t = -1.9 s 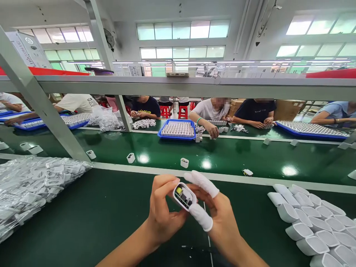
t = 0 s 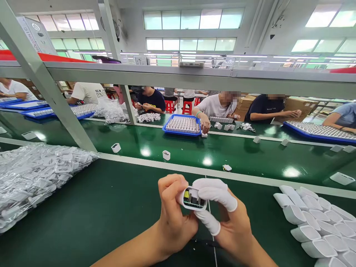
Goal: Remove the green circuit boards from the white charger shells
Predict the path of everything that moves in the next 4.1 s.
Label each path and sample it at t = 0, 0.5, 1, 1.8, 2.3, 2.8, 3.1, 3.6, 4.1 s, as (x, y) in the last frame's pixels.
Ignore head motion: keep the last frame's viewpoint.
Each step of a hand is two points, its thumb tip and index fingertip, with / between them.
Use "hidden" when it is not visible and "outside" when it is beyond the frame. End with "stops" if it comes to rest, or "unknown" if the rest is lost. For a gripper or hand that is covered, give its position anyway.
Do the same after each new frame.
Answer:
white charger shell: (192, 199) (195, 202) (196, 207) (192, 203) (192, 207) (203, 221) (193, 201) (194, 206) (193, 205)
green circuit board: (194, 198) (204, 201) (205, 206) (198, 201) (201, 205) (210, 219) (201, 200) (205, 204) (203, 203)
left hand: (194, 193)/(189, 183) (187, 194)/(203, 188) (189, 202)/(206, 193) (193, 205)/(202, 187) (192, 211)/(205, 194) (198, 222)/(210, 206) (190, 200)/(201, 188) (188, 202)/(204, 196) (194, 205)/(204, 191)
right hand: (197, 207)/(197, 193) (214, 194)/(203, 193) (213, 199)/(206, 202) (218, 197)/(221, 211) (201, 213)/(197, 200) (209, 183)/(217, 207) (213, 196)/(205, 195) (213, 195)/(208, 207) (232, 195)/(220, 203)

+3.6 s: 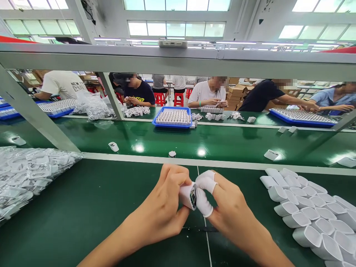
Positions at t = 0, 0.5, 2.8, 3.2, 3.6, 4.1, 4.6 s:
white charger shell: (188, 196) (186, 195) (187, 147) stops
white charger shell: hidden hidden outside (297, 266) (158, 181) (162, 200) (182, 216)
green circuit board: (172, 154) (172, 154) (176, 190) (181, 200) (178, 198) (181, 200) (196, 204)
left hand: (177, 196)/(191, 188) (183, 198)/(191, 184) (178, 191)/(181, 180) (184, 212)/(188, 188) (167, 187)/(167, 180) (170, 205)/(166, 187) (195, 221)/(188, 204)
right hand: (201, 186)/(196, 199) (219, 184)/(207, 193) outside outside (178, 198)/(175, 191) (178, 203)/(177, 194) (203, 210)/(197, 194)

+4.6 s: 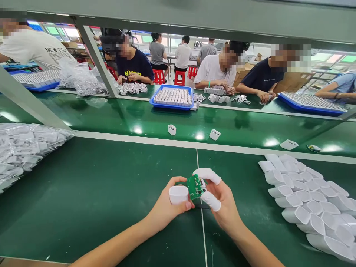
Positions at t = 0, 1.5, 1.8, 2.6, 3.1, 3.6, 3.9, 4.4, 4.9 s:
white charger shell: (179, 195) (179, 205) (180, 205) (182, 203) (177, 196) (175, 194) stops
green circuit board: (195, 186) (186, 207) (187, 207) (181, 201) (177, 197) (174, 194) stops
black tweezers: (202, 207) (202, 207) (202, 207) (202, 207) (202, 207) (202, 207) (198, 198) (188, 190) (187, 187)
left hand: (192, 200)/(185, 184) (182, 208)/(185, 190) (183, 208)/(185, 190) (186, 202)/(183, 192) (179, 199)/(175, 192) (180, 193)/(174, 190) stops
right hand: (202, 192)/(196, 176) (184, 221)/(183, 205) (185, 221)/(183, 204) (172, 209)/(172, 184) (183, 203)/(177, 190) (190, 198)/(186, 183) (196, 195)/(193, 197) (200, 190)/(195, 198) (203, 185)/(198, 192)

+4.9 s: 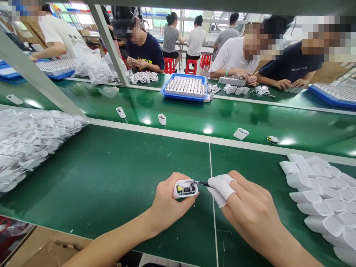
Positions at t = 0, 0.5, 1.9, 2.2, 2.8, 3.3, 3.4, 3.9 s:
white charger shell: (186, 189) (188, 192) (182, 189) (180, 181) (187, 192) (190, 196) (189, 196) (184, 189)
green circuit board: (186, 190) (188, 192) (183, 190) (180, 181) (188, 193) (190, 198) (190, 198) (184, 190)
black tweezers: (202, 183) (203, 186) (212, 190) (200, 190) hidden hidden hidden hidden
left hand: (193, 189)/(190, 185) (196, 193)/(193, 188) (192, 188)/(189, 184) (191, 182)/(185, 178) (193, 195)/(186, 187) (189, 194)/(190, 192) (190, 194)/(191, 192) (186, 189)/(180, 174)
right hand: (222, 183)/(215, 190) (223, 185)/(216, 200) (217, 189)/(216, 193) (202, 186)/(203, 190) (189, 196)/(181, 190) (190, 200)/(181, 199) (191, 201)/(182, 197) (191, 192)/(186, 177)

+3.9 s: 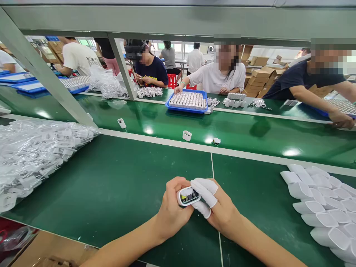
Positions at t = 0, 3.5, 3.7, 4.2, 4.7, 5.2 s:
white charger shell: (189, 196) hidden (197, 140) stops
green circuit board: (189, 197) hidden hidden (190, 135) stops
white charger shell: hidden (158, 176) (158, 176) (164, 182) (186, 168) (208, 199)
green circuit board: (216, 141) (216, 141) (181, 145) (196, 174) (230, 190) (239, 217)
left hand: (190, 197)/(185, 181) (119, 192)/(125, 200) (152, 175)/(158, 159) (165, 191)/(169, 174) (192, 172)/(186, 164) (206, 211)/(208, 184)
right hand: (196, 198)/(191, 182) (182, 139)/(183, 134) (181, 142)/(182, 137) (192, 167)/(190, 161) (201, 165)/(199, 162) (238, 237)/(239, 208)

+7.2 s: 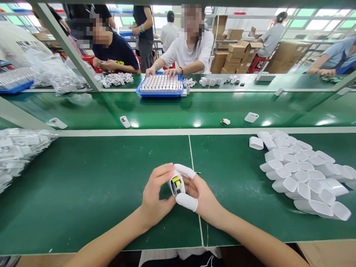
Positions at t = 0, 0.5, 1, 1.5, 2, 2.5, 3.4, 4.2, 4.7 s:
white charger shell: (177, 184) (170, 185) (171, 188) (171, 190) (170, 185) (175, 186) (176, 193) (176, 190) (178, 194)
green circuit board: (176, 185) (174, 185) (176, 189) (176, 191) (174, 185) (180, 187) (181, 195) (181, 189) (184, 193)
left hand: (178, 185)/(175, 174) (182, 186)/(168, 175) (174, 188)/(168, 181) (175, 188)/(169, 184) (176, 184)/(167, 177) (177, 185)/(177, 180) (180, 194)/(179, 187) (177, 189)/(180, 181) (179, 193)/(183, 188)
right hand: (173, 199)/(172, 166) (171, 202)/(173, 174) (175, 194)/(172, 181) (175, 196)/(172, 181) (178, 191)/(179, 170) (186, 182)/(180, 186) (181, 187)/(179, 192) (187, 183)/(178, 186) (187, 184)/(184, 190)

